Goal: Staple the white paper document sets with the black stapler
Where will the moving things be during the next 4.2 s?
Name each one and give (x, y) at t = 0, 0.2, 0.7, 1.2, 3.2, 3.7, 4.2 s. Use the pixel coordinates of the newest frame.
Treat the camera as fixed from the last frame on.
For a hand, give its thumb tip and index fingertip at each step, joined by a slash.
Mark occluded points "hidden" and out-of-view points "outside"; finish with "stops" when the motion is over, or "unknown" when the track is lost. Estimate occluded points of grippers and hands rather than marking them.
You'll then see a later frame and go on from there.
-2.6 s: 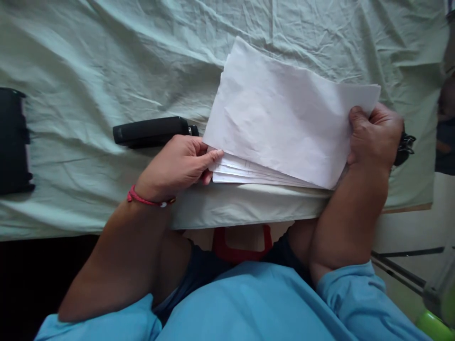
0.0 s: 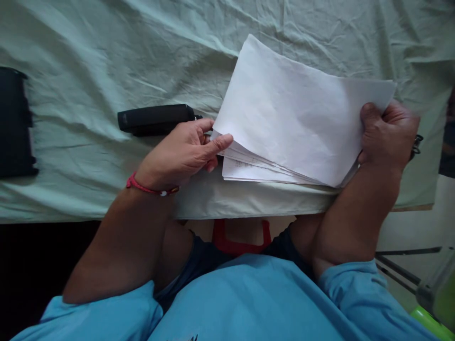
stack of white papers: (300, 118) (301, 117) (297, 120) (303, 119) (338, 76) (307, 155) (312, 58)
left hand: (242, 142)/(230, 143) (236, 134)/(227, 144) (226, 140)/(218, 145) (236, 137)/(230, 137) (251, 149)/(242, 124) (246, 137)/(246, 137) (245, 130)/(236, 145)

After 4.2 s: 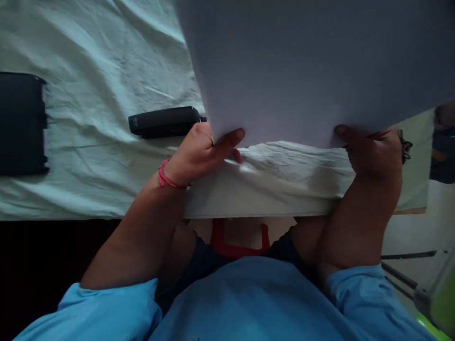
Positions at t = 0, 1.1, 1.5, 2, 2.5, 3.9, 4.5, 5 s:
stack of white papers: (309, 71) (308, 82) (300, 71) (299, 67) (312, 70) (301, 87) (300, 89) (298, 85)
black stapler: (166, 122) (166, 122) (166, 122) (174, 120) (182, 128) stops
left hand: (247, 134)/(239, 148) (236, 142)/(238, 144) (204, 122)/(214, 123) (174, 111)/(179, 103) (189, 116)/(195, 112) (193, 117)/(197, 112) (238, 157)/(250, 141) (237, 163)/(237, 154)
right hand: (335, 130)/(346, 126) (341, 122)/(353, 116) (332, 118)/(346, 112) (330, 116)/(345, 113) (345, 122)/(360, 114) (337, 128)/(347, 120) stops

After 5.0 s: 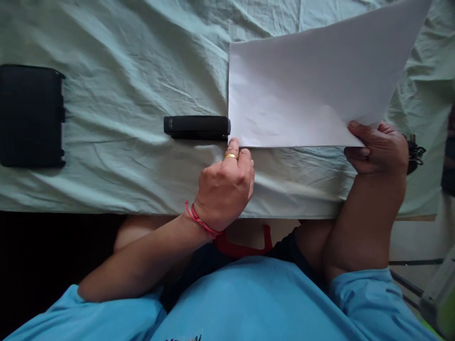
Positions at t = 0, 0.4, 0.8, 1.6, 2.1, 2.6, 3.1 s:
stack of white papers: (313, 87) (311, 87) (311, 91) (310, 90) (311, 92) (322, 100) (339, 95)
left hand: (248, 163)/(247, 155) (242, 169)/(240, 175) (244, 159)/(244, 166) (208, 143)/(223, 128) (206, 133)/(218, 122) (252, 147)/(240, 141) (264, 146)/(253, 146)
right hand: (347, 130)/(357, 122) (339, 130)/(348, 123) (338, 131)/(348, 124) (337, 130)/(347, 124) (342, 131)/(351, 128) (357, 135)/(373, 132) (371, 131)/(384, 131)

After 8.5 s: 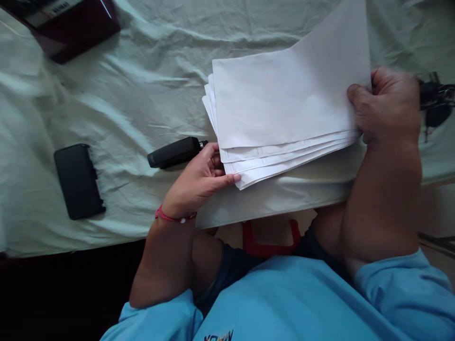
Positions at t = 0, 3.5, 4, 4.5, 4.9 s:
stack of white papers: (290, 106) (305, 84) (318, 109) (278, 79) (280, 85)
left hand: (247, 182)/(234, 151) (231, 147)/(218, 139) (244, 164)/(237, 149) (213, 133)/(217, 127) (228, 138)/(227, 132)

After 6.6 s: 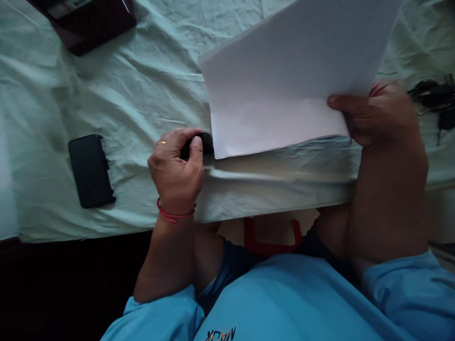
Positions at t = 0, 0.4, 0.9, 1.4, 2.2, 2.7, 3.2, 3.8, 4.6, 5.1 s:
stack of white papers: (288, 85) (288, 85) (288, 84) (299, 85) (310, 96) (298, 88) (295, 106) (300, 97) (306, 92) (309, 95)
black stapler: (189, 146) (195, 149) (198, 149) (192, 146) (186, 147) stops
left hand: (201, 135)/(207, 130) (212, 140)/(216, 137) (216, 140)/(220, 142) (203, 136)/(203, 130) (239, 133)/(232, 139) (245, 134)/(242, 143) (265, 159)/(248, 155) (260, 146)/(246, 146) (250, 135)/(234, 156) (239, 127)/(239, 150)

